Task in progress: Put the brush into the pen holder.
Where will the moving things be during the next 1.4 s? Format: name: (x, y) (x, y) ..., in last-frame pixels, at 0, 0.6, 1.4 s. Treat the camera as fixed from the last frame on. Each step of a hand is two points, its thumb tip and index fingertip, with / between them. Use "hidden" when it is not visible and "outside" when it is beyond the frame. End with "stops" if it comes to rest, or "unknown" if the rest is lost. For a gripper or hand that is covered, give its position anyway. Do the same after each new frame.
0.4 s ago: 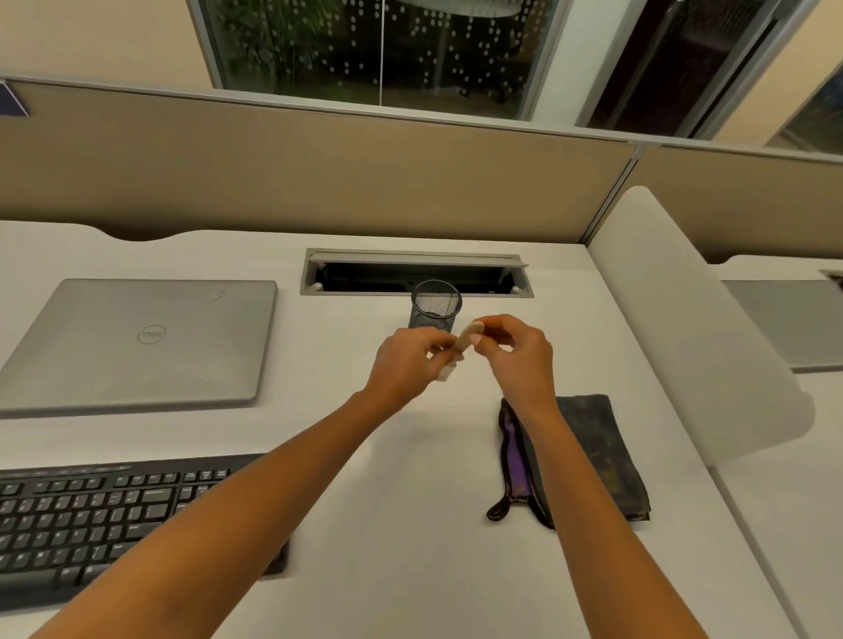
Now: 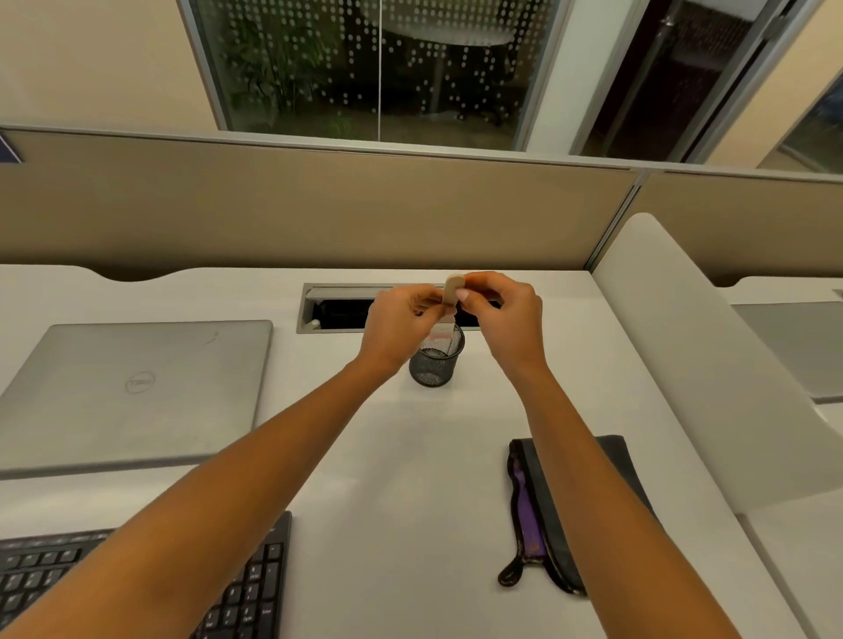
small wooden-handled paint brush: (447, 314) (438, 323) (437, 333)
left hand: (448, 307)/(451, 299) (441, 309)/(433, 305) (435, 317)/(427, 314)
right hand: (464, 291)/(459, 284) (447, 303)/(447, 296) (445, 313)/(446, 306)

